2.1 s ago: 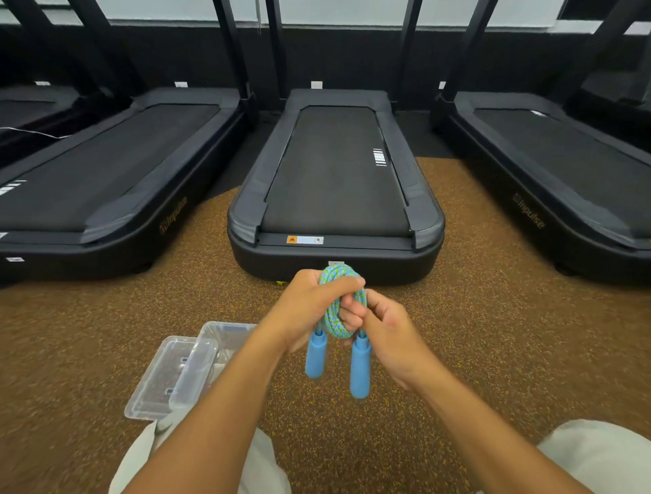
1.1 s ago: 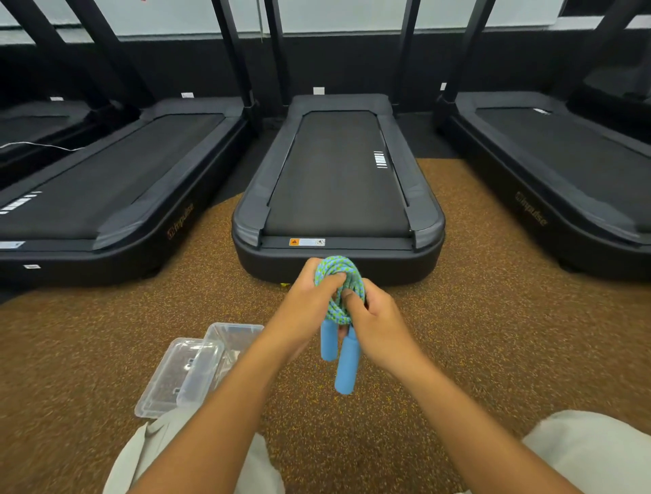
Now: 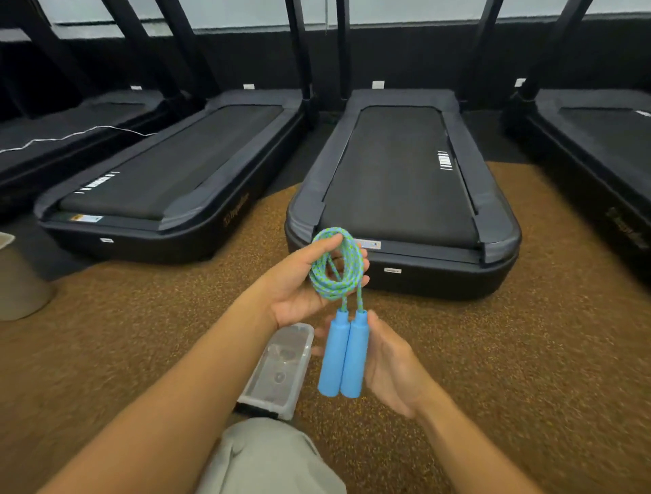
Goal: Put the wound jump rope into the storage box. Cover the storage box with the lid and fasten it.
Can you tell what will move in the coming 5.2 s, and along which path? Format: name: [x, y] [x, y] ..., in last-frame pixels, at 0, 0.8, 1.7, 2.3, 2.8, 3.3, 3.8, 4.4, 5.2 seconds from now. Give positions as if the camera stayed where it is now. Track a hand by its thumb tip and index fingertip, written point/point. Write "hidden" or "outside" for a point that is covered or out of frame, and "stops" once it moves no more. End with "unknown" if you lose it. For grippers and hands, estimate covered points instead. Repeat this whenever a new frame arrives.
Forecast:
green jump rope with blue handles: [341, 304] [273, 324] [278, 371] [280, 369] [271, 373] stops
clear plastic lid with black handle: [222, 362] [222, 362] [222, 362] [222, 362] [222, 362] [222, 362] [223, 363] [217, 360] [212, 342]
left hand: [342, 238]/[364, 249] [279, 295]/[286, 292] [290, 347]/[286, 348] [284, 352]/[279, 350] [250, 341]/[251, 337] [190, 371]/[188, 368] [198, 385]/[185, 389] [190, 385]/[182, 381] [181, 374]/[164, 359]
right hand: [361, 313]/[326, 324] [266, 343]/[266, 341] [262, 375]/[266, 378] [268, 374]/[267, 378] [263, 355]/[256, 354] [226, 325]/[223, 328] [223, 329]/[222, 329] [226, 325]/[232, 325] [244, 312]/[246, 304]

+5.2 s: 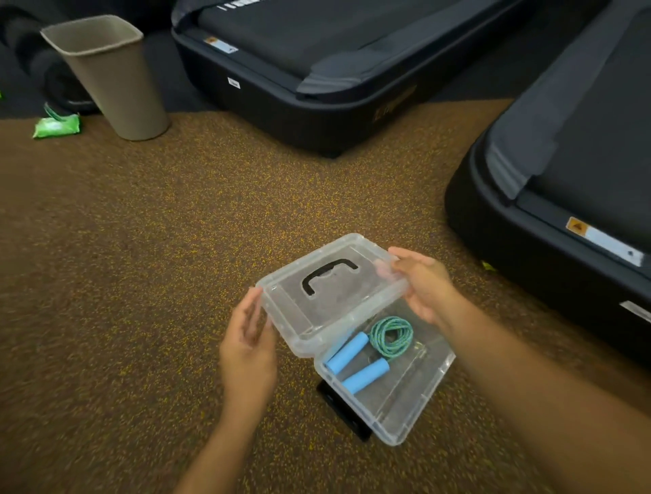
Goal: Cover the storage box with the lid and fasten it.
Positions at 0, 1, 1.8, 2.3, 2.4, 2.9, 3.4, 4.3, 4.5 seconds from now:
clear plastic lid with black handle: [331, 291] [387, 355] [390, 358] [390, 356] [390, 356] [385, 361] [389, 359] [387, 358] [394, 359]
left hand: [279, 322]/[263, 289] [333, 376]/[319, 356] [337, 378]/[325, 364] [334, 373]/[325, 359] [337, 370]/[325, 355] [407, 306]/[414, 268] [413, 304]/[419, 276] [408, 300]/[412, 287] [410, 301]/[414, 276]
right hand: [385, 267]/[387, 253] [436, 312]/[435, 302] [439, 315]/[437, 304] [443, 317]/[440, 305] [441, 317]/[439, 306] [437, 315]/[448, 314] [440, 320]/[448, 306] [446, 322]/[449, 310] [446, 332]/[457, 312]

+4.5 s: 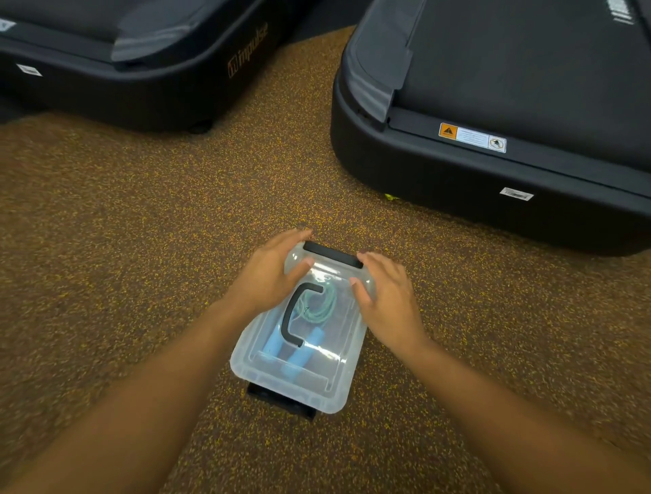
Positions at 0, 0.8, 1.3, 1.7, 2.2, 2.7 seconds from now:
left hand: [310, 262]/[309, 234] [252, 381]/[261, 383] [250, 400]/[250, 384] [262, 414]/[258, 371] [260, 404]/[262, 373] [265, 398]/[265, 344]
right hand: [354, 278]/[361, 255] [308, 422]/[316, 375] [303, 425]/[314, 391] [301, 423]/[314, 390] [300, 420]/[315, 390] [299, 416]/[312, 383]

